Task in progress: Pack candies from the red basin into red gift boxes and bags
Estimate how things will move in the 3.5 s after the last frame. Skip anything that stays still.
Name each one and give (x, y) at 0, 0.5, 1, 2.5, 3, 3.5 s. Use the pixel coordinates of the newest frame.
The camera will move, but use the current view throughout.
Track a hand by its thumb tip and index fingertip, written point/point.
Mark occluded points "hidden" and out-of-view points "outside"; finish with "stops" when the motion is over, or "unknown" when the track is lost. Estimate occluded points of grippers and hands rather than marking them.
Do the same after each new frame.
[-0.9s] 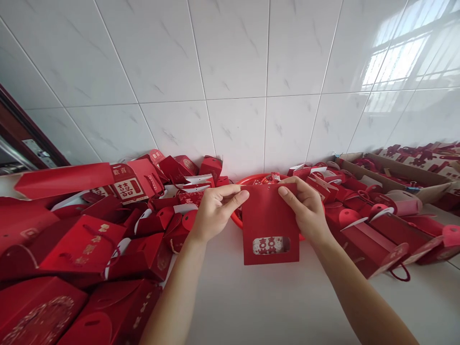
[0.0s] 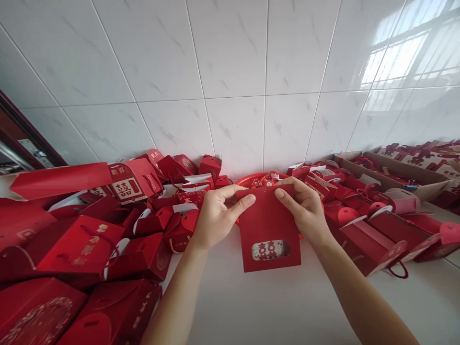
red gift bag with oval window: (269, 230) (268, 233) (271, 240) outside outside (452, 282)
left hand: (257, 197)/(256, 194) (256, 196)/(257, 196) (261, 210)/(263, 209) (238, 205)/(244, 200) (231, 208)/(238, 206) (232, 202)/(239, 206)
right hand: (276, 188)/(274, 192) (276, 188)/(272, 191) (279, 194)/(275, 202) outside unknown

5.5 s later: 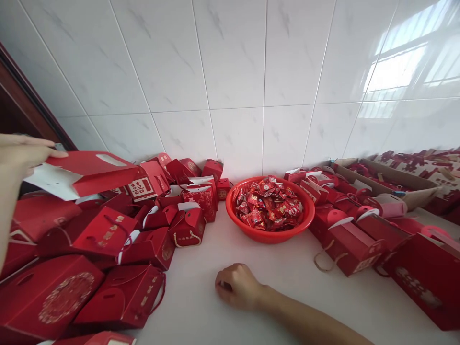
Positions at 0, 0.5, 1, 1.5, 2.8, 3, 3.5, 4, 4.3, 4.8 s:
red gift bag with oval window: hidden (201, 232) (230, 264) (229, 258) stops
handful of red wrapped candies: hidden hidden hidden hidden hidden hidden hidden hidden (252, 196) (261, 187)
right hand: (221, 290)/(216, 294) (235, 253)/(233, 255) (243, 277)/(241, 267) (239, 273)/(237, 243) (254, 216)/(250, 200) (258, 218)/(252, 198) (257, 216)/(245, 198) (254, 218)/(248, 198) (250, 202)/(249, 195) (259, 192)/(264, 191)

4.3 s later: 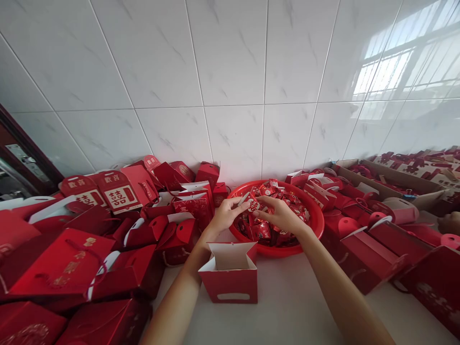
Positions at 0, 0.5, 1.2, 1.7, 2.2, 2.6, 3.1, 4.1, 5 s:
handful of red wrapped candies: (254, 204) (265, 194) (263, 193) (265, 193) (266, 193) (266, 192) (267, 191) (266, 192) (266, 200)
left hand: (253, 203)/(253, 210) (239, 227)/(248, 225) (252, 219)/(249, 220) (249, 202)/(245, 203) (246, 199)/(244, 202) (242, 216)/(251, 202) (243, 222)/(249, 215) (249, 200)/(244, 199) (256, 207)/(254, 199)
right hand: (253, 212)/(251, 203) (263, 200)/(268, 199) (263, 200)/(269, 198) (265, 198)/(266, 195) (266, 198)/(266, 194) (265, 197)/(267, 196) (265, 197)/(267, 194) (265, 197)/(267, 193) (257, 207)/(260, 194)

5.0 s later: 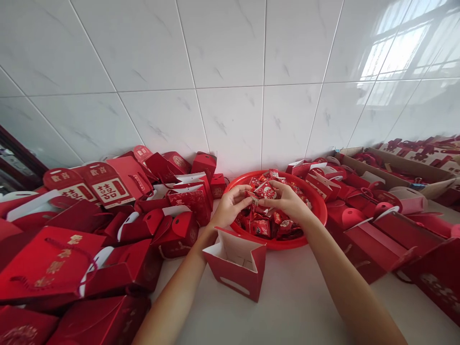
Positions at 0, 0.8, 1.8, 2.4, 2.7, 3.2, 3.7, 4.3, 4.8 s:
handful of red wrapped candies: (265, 192) (274, 183) (274, 183) (273, 183) (273, 182) (270, 186) (272, 187) (276, 184) (278, 184)
left hand: (255, 199)/(253, 190) (247, 206)/(241, 210) (236, 203)/(241, 203) (235, 190)/(237, 184) (233, 189)/(234, 182) (250, 190)/(249, 181) (254, 195)/(254, 186) (242, 202)/(248, 197) (251, 224)/(262, 221)
right hand: (256, 200)/(259, 185) (263, 187)/(271, 182) (264, 186)/(271, 181) (265, 186)/(272, 181) (265, 186)/(272, 182) (261, 190)/(266, 183) (260, 191)/(265, 184) (265, 183)/(266, 182) (265, 183)/(266, 182)

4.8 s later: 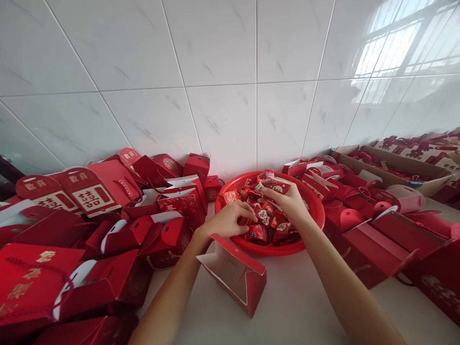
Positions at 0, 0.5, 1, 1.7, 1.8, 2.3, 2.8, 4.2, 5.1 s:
red gift bag with oval window: (235, 276) (235, 276) (235, 276) (235, 276) (235, 276) (235, 276) (235, 276) (242, 292) (245, 297)
handful of red wrapped candies: (273, 187) (274, 186) (280, 183) (284, 180) (284, 181) (286, 177) (283, 178) (276, 227) (268, 240)
left hand: (246, 229)/(258, 226) (252, 228)/(258, 216) (271, 223)/(278, 217) (246, 208)/(245, 212) (245, 205)/(243, 211) (243, 197)/(242, 204) (247, 191)/(243, 192) (230, 267)/(238, 257) (233, 261)/(241, 252)
right hand: (259, 186)/(261, 185) (261, 185)/(262, 184) (271, 178)/(272, 178) (275, 176)/(274, 174) (275, 176)/(275, 173) (279, 174)/(278, 171) (273, 176)/(275, 174) (260, 244)/(259, 230) (258, 254)/(248, 251)

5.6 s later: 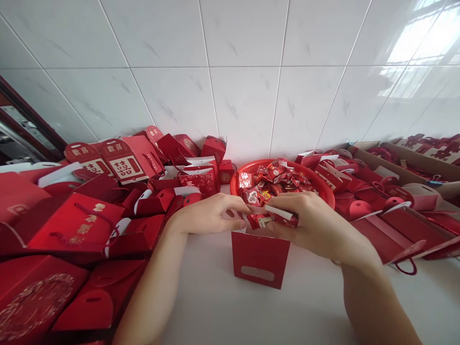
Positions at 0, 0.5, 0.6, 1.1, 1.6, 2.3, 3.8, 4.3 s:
red gift bag with oval window: (260, 255) (248, 241) (248, 242) (248, 247) (248, 247) (247, 248) (263, 252) (262, 253)
handful of red wrapped candies: (275, 218) (285, 196) (278, 197) (249, 215) hidden hidden hidden (260, 266)
left hand: (249, 225)/(258, 222) (239, 214)/(246, 212) (238, 214)/(245, 211) (236, 221)/(243, 221) (235, 216)/(245, 214) (238, 226)/(246, 216) (243, 253)/(254, 235) (244, 251)/(253, 236)
right hand: (275, 218)/(283, 226) (284, 197)/(285, 191) (278, 198)/(281, 195) (255, 218)/(248, 212) (256, 225)/(250, 238) (245, 241)/(246, 240) outside outside

